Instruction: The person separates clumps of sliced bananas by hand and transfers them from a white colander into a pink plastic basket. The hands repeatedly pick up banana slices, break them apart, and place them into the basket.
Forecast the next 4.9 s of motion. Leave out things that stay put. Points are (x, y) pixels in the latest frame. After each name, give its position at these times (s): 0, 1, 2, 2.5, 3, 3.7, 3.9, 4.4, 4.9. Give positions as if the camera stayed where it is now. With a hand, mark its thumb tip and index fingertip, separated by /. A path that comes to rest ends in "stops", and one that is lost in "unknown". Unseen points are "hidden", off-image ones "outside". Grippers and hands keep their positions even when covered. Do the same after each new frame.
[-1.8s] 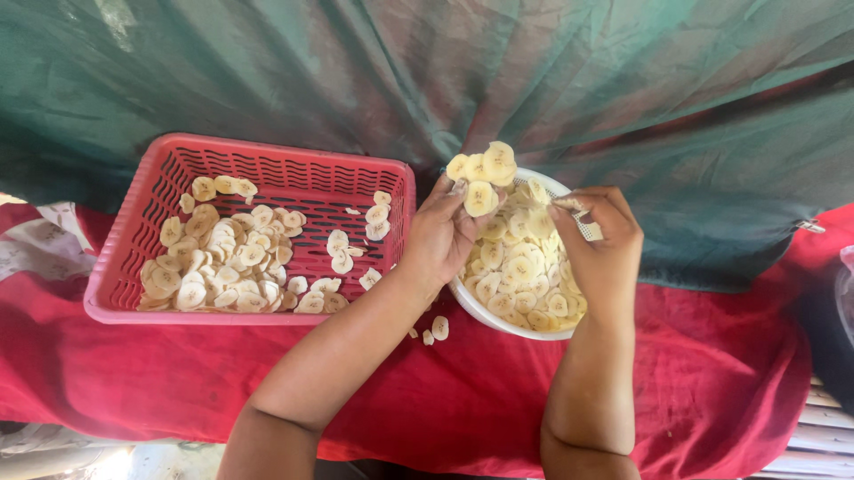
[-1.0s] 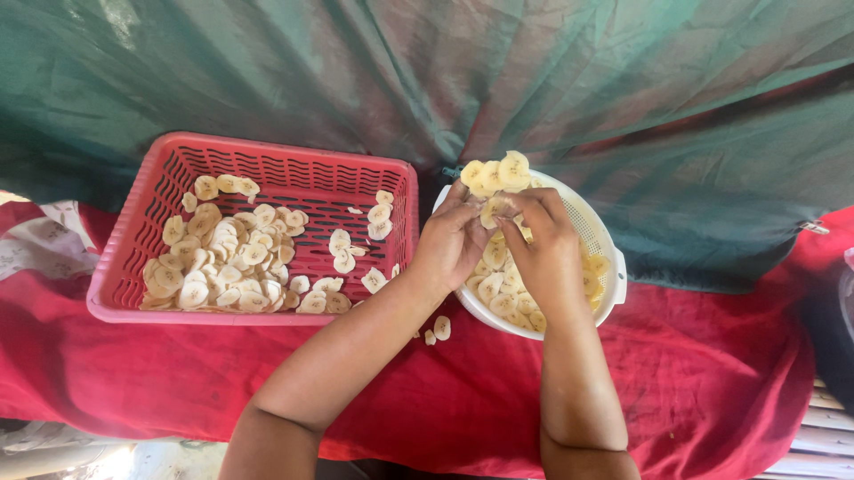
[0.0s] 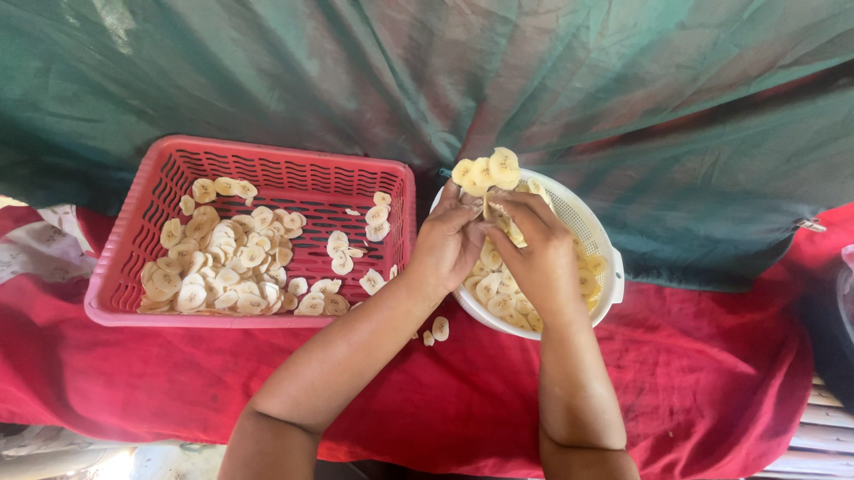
clump of banana slices: (487, 177) (493, 179) (481, 188) (485, 199) (491, 197) (491, 201) (493, 202) (499, 214) (480, 199)
left hand: (475, 208)/(478, 164) (482, 214)/(477, 165) (474, 197)/(477, 178) (496, 212)/(501, 194) (490, 208)/(494, 189) (500, 210)/(501, 195) (497, 208)/(499, 190) (503, 214)/(508, 196) (494, 202)/(502, 195)
right hand: (488, 228)/(495, 200) (529, 209)/(531, 200) (567, 213)/(578, 195) (512, 218)/(512, 195) (561, 208)/(566, 191) (523, 213)/(522, 191) (564, 203)/(561, 182) (553, 205)/(554, 190) (547, 213)/(547, 198)

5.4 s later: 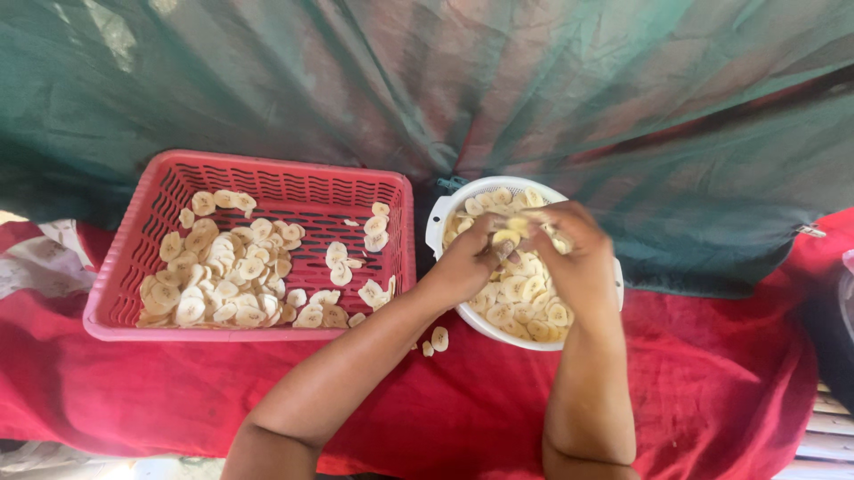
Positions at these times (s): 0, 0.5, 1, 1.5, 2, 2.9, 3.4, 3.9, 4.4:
clump of banana slices: hidden hidden hidden hidden hidden (185, 241) (399, 194) (465, 204) (484, 212)
left hand: (498, 253)/(514, 227) (505, 248)/(498, 238) (443, 235)/(445, 227) (241, 179)/(240, 179) (178, 225)/(185, 215) (183, 264)/(196, 260) (392, 205)/(411, 184) (465, 200)/(480, 189) (473, 217)/(495, 204)
right hand: (527, 228)/(527, 211) (550, 232)/(551, 208) (518, 233)/(520, 220) (509, 227)/(509, 212) (508, 231)/(507, 215) (504, 230)/(504, 214) (471, 233)/(472, 207) (488, 229)/(487, 204) (547, 220)/(533, 193)

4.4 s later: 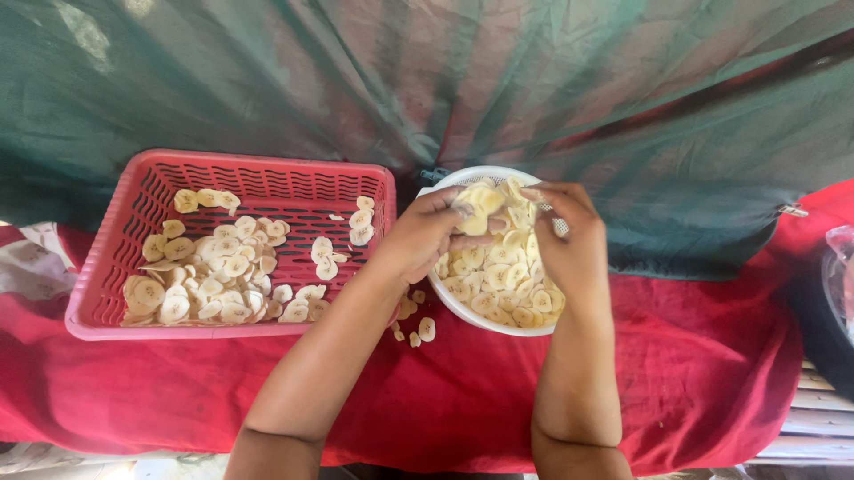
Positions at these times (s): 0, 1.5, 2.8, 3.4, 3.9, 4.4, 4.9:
clump of banana slices: (478, 205) (484, 200) (474, 194) (484, 211) (467, 194) (496, 207) (493, 213)
left hand: (467, 212)/(488, 197) (489, 216)/(484, 195) (466, 196)/(470, 180) (491, 238)/(499, 188) (487, 216)/(476, 172) (489, 217)/(498, 196) (490, 216)/(479, 213)
right hand: (540, 211)/(526, 185) (501, 215)/(510, 187) (533, 198)/(542, 185) (524, 211)/(531, 196) (510, 213)/(514, 197) (525, 205)/(531, 185) (559, 208)/(565, 183)

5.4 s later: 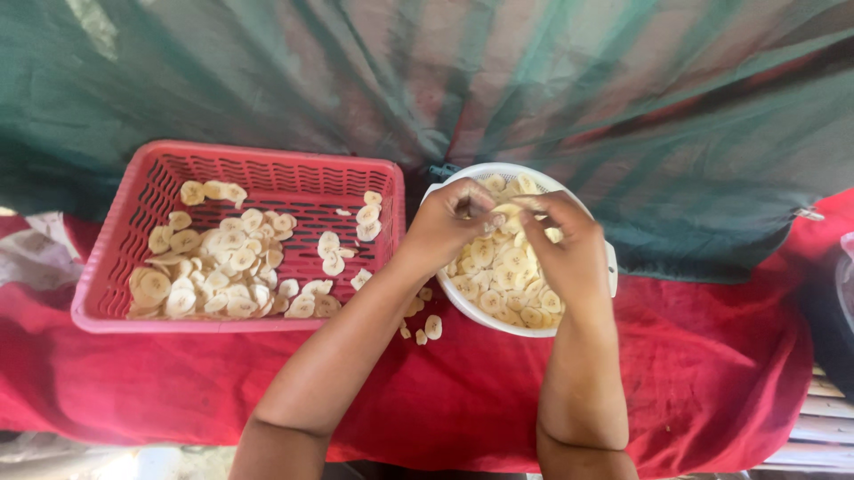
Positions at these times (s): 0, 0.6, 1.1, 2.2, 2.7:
left hand: (501, 218)/(492, 211) (258, 195)/(239, 191) (161, 278)/(174, 259) (490, 201)/(504, 175) (494, 207)/(502, 188)
right hand: (520, 215)/(518, 194) (564, 197)/(562, 182) (566, 200)/(563, 184) (531, 211)/(529, 197) (542, 202)/(543, 188)

